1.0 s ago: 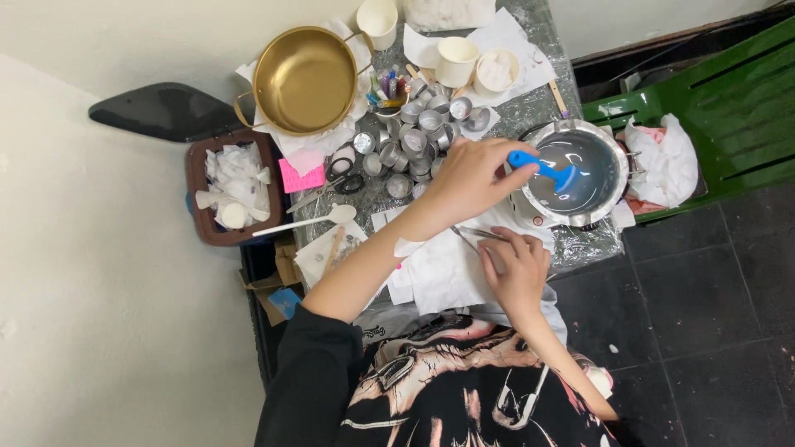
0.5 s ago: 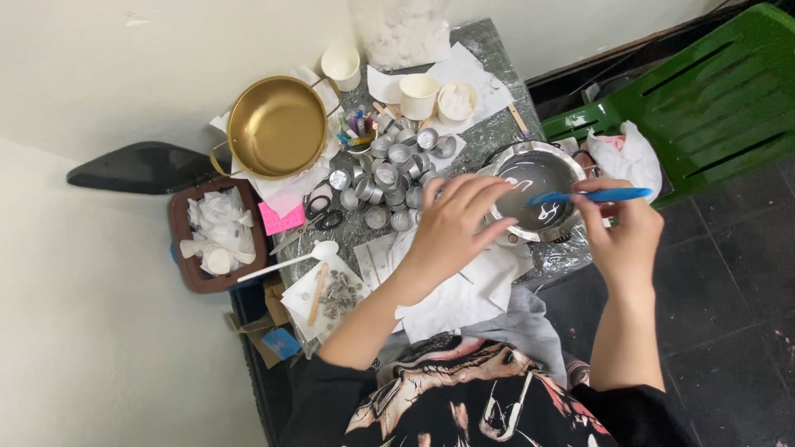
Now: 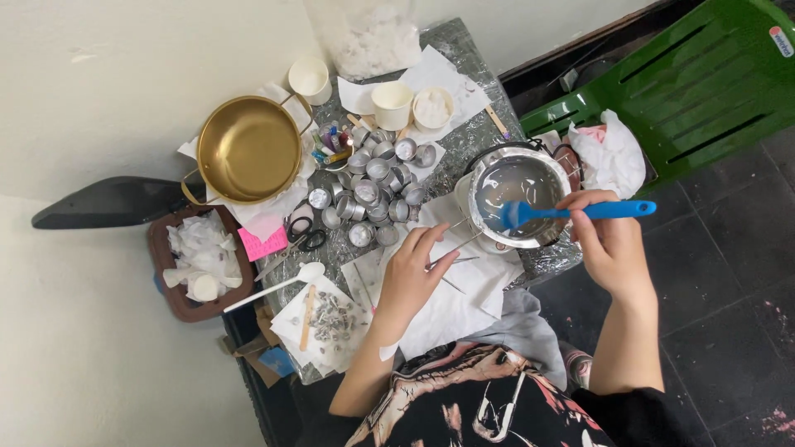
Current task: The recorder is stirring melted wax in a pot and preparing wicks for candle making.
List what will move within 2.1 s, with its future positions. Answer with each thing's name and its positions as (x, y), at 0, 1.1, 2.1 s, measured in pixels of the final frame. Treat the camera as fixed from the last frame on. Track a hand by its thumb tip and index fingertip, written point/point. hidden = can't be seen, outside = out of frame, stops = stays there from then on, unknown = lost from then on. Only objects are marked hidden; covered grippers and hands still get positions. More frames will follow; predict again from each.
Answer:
blue silicone spatula: (575, 212) (585, 204) (577, 233)
left hand: (458, 256)/(447, 226) (466, 266)/(454, 233) (479, 271)/(463, 254)
right hand: (575, 212)/(573, 206) (588, 206)/(585, 201) (586, 240)/(597, 235)

